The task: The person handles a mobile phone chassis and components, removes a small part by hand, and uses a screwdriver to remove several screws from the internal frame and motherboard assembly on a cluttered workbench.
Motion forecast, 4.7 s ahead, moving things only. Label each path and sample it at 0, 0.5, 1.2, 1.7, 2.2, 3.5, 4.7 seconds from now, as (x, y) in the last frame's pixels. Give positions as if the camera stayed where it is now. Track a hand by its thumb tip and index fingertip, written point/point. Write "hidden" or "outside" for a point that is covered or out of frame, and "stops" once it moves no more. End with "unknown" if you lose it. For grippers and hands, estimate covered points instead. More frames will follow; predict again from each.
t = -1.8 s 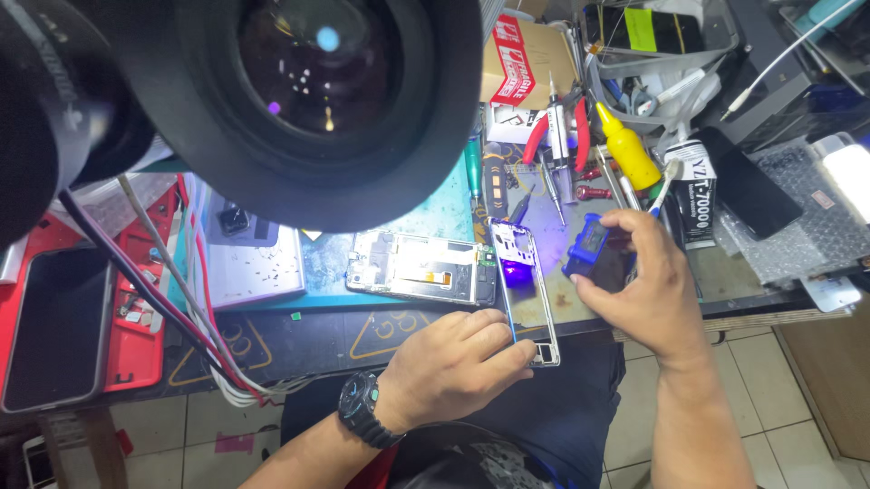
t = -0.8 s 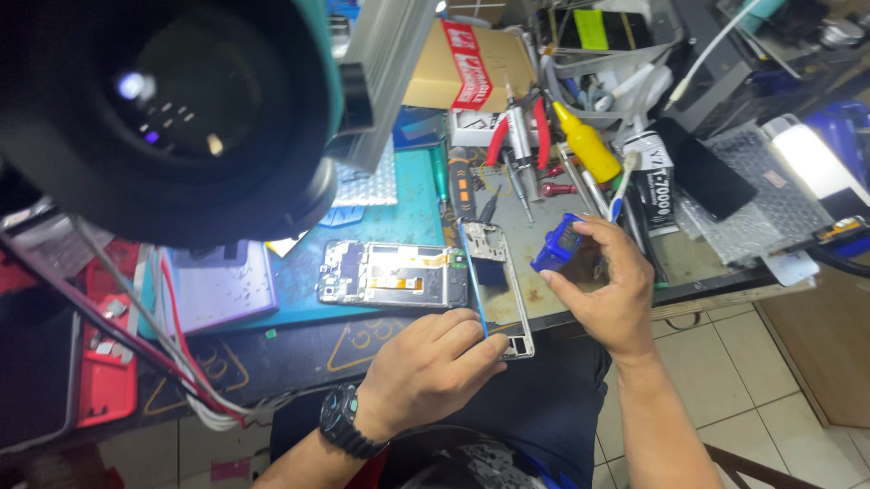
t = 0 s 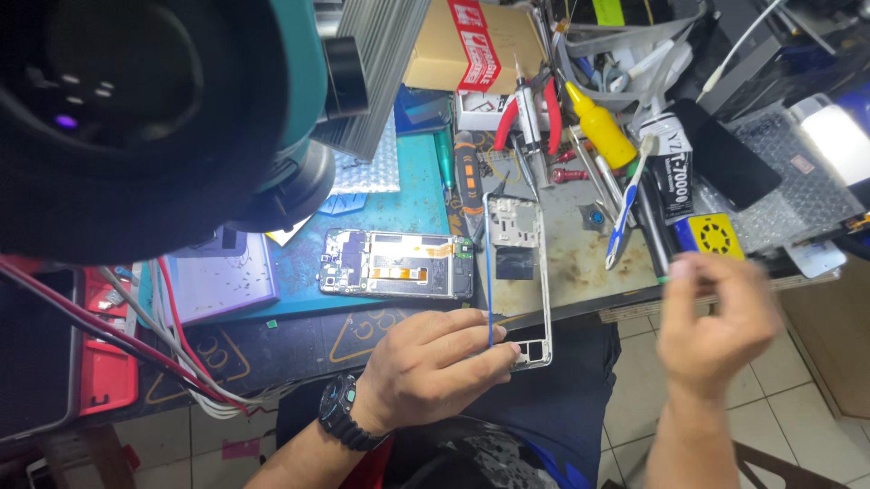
phone mid-frame with blue edge: (518, 280) (530, 282) (531, 250) (541, 229) stops
silver phone battery with yellow edges: (287, 232) (287, 232) (287, 232) (287, 232) (259, 233) (436, 272) (405, 261)
left hand: (507, 372)/(514, 351) (508, 375)/(518, 362) (393, 360)/(385, 331) (308, 241)/(251, 220) (289, 239)/(219, 231) (374, 335)/(341, 301) (359, 309)/(344, 275)
right hand: (672, 265)/(678, 265) (608, 298)/(528, 288) (590, 265)/(520, 260) (574, 238)/(588, 209) (578, 250)/(620, 220) (436, 313)/(444, 259) (415, 303)/(411, 263)

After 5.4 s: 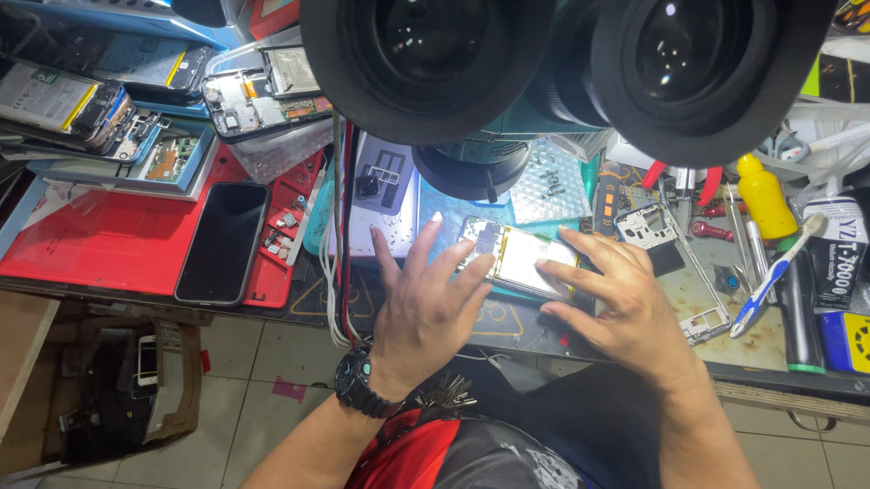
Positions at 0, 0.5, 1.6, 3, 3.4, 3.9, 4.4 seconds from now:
phone mid-frame with blue edge: (673, 273) (673, 273) (673, 273) (673, 273) (673, 273) (666, 272) (646, 293)
phone screen chassis with motherboard: (527, 264) (521, 261) (547, 396) (537, 366) (519, 282) (526, 275) (528, 276)
silver phone battery with yellow edges: (536, 265) (535, 263) (557, 418) (555, 378) (543, 286) (542, 276) (544, 279)
left hand: (488, 292)/(491, 258) (492, 306)/(504, 280) (543, 400)/(553, 360) (524, 345)/(519, 321) (491, 323)/(467, 233) (487, 307)/(462, 230) (511, 296)/(501, 245)
right hand: (546, 315)/(544, 265) (551, 315)/(542, 275) (575, 418)/(574, 376) (540, 405)/(567, 335) (539, 319)/(547, 251) (662, 309)/(719, 255) (639, 343)/(724, 293)

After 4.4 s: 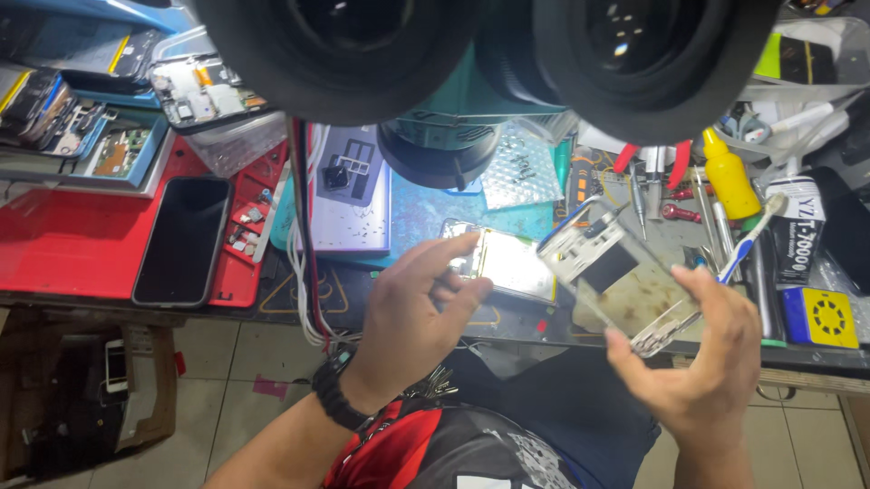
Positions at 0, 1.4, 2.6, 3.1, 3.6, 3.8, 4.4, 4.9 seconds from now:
phone mid-frame with blue edge: (623, 277) (506, 266) (505, 261) (509, 271) (511, 269) (506, 277) (506, 263) (516, 258)
left hand: (487, 285)/(475, 233) (435, 293)/(442, 261) (433, 276)/(431, 266) (452, 303)/(465, 290) (454, 301)/(468, 283) (466, 286)/(476, 273) (480, 269)/(482, 258) (498, 261)/(507, 253)
right hand: (616, 328)/(697, 275) (544, 313)/(552, 263) (544, 311)/(542, 256) (546, 318)/(543, 270) (551, 310)/(541, 295) (561, 300)/(557, 284) (540, 271)/(538, 255) (535, 264)/(536, 250)

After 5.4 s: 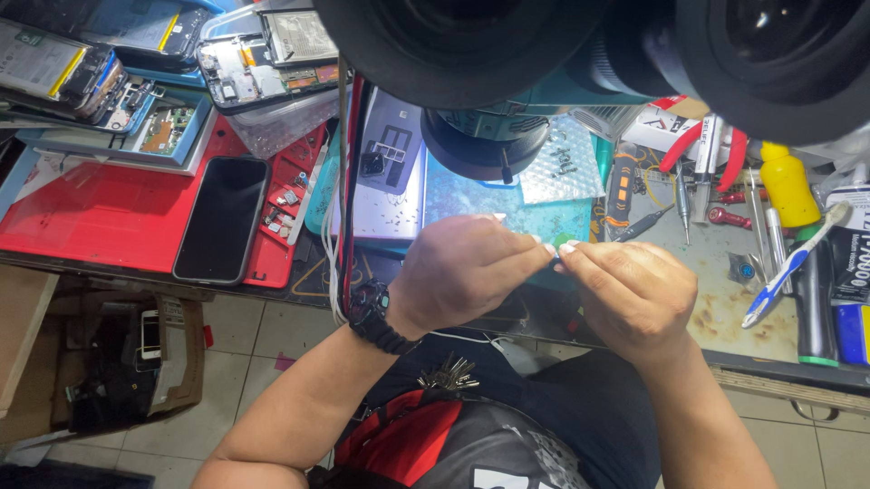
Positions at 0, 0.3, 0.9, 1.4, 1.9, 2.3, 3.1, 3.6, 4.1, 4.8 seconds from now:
phone mid-frame with blue edge: (556, 255) (554, 258) (563, 259) (591, 268) (578, 267) (550, 268) (534, 261) stops
phone screen chassis with motherboard: (556, 258) (554, 260) (562, 262) (589, 269) (577, 270) (549, 273) (535, 264) stops
left hand: (533, 265)/(550, 251) (543, 264)/(542, 249) (548, 282)/(557, 252) (544, 272)/(560, 260) (543, 271)/(558, 262) (523, 280)/(527, 232) (512, 270)/(513, 252) stops
right hand: (578, 268)/(567, 249) (574, 263)/(570, 251) (572, 271)/(579, 255) (628, 280)/(635, 260) (601, 273)/(601, 260) (577, 276)/(577, 258) (581, 283)/(558, 257) (587, 282)/(552, 265) (586, 287)/(551, 268) (589, 293)/(551, 271)

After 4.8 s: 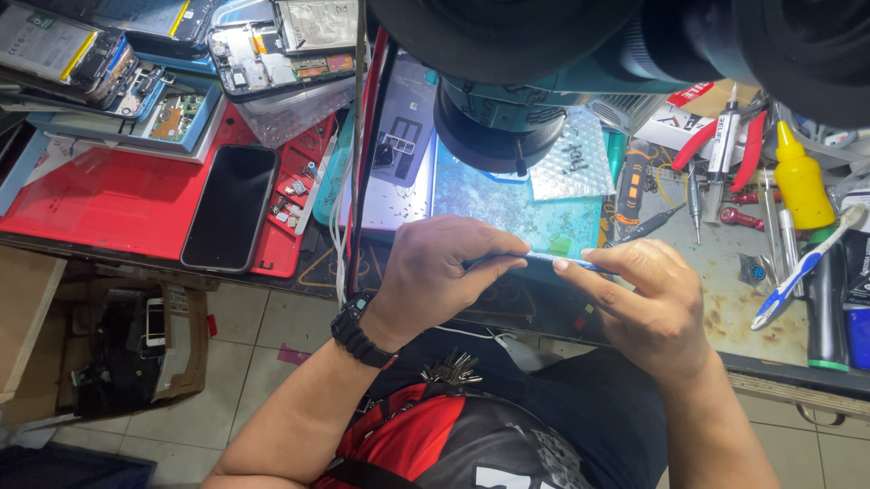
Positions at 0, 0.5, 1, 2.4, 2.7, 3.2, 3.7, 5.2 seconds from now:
phone mid-frame with blue edge: (544, 258) (543, 269) (558, 291) (561, 284) (572, 281) (565, 275) (546, 266) (575, 367)
phone screen chassis with motherboard: (544, 261) (543, 270) (555, 291) (561, 279) (572, 274) (565, 271) (546, 260) (567, 367)
left hand: (522, 265)/(524, 247) (516, 272)/(518, 258) (498, 309)/(475, 228) (551, 286)/(541, 272) (546, 281)/(536, 269) (544, 281)/(535, 260) (475, 265)/(486, 238) (564, 334)/(577, 274)
right hand: (599, 289)/(563, 265) (586, 298)/(559, 276) (591, 313)/(577, 312) (574, 301)/(584, 270) (604, 294)/(606, 275) (625, 290)/(603, 264) (627, 283)/(609, 257) (594, 376)/(532, 341)

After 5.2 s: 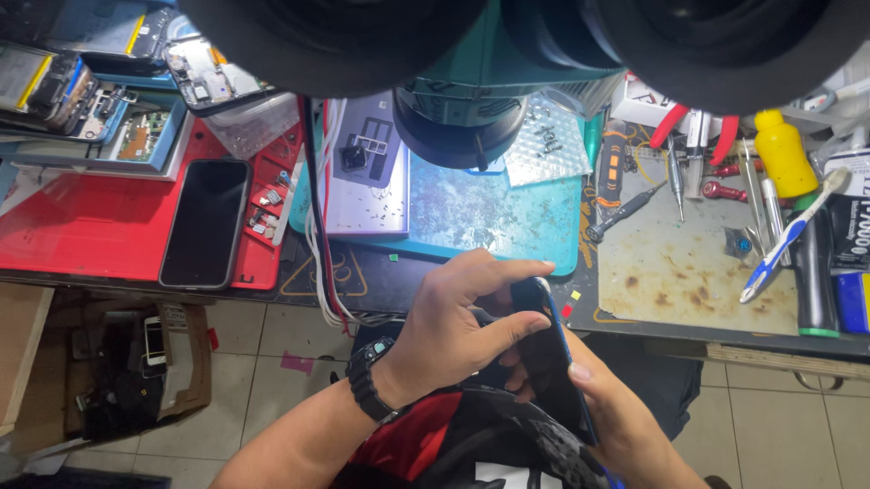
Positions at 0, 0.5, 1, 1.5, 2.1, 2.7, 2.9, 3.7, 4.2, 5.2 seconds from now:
phone mid-frame with blue edge: (557, 360) (568, 350) (573, 348) (570, 350) (573, 349) (568, 350) (563, 361) (592, 368) (591, 367) (649, 380)
phone screen chassis with motherboard: (549, 360) (568, 350) (573, 348) (570, 350) (573, 349) (568, 350) (563, 361) (592, 368) (591, 367) (647, 380)
silver phone battery with yellow edges: hidden (579, 374) (564, 377) (556, 376) (557, 376) (554, 379) (555, 389) (582, 401) (577, 400) hidden
left hand: (540, 328)/(548, 266) (544, 355)/(537, 335) (531, 336)/(531, 323) (534, 337)/(528, 333) (540, 335)/(536, 327) (529, 319)/(517, 312) (514, 301)/(506, 297) (564, 384)/(575, 363) (562, 382)/(571, 364) (584, 429)/(612, 412)
right hand: (578, 367)/(520, 335) (538, 392)/(585, 295) (574, 360)/(612, 302) (574, 370)/(617, 321) (575, 367)/(622, 324) (572, 365)/(605, 318) (573, 366)/(592, 316) (580, 379)/(617, 309) (578, 378)/(618, 311) (608, 423)/(662, 336)

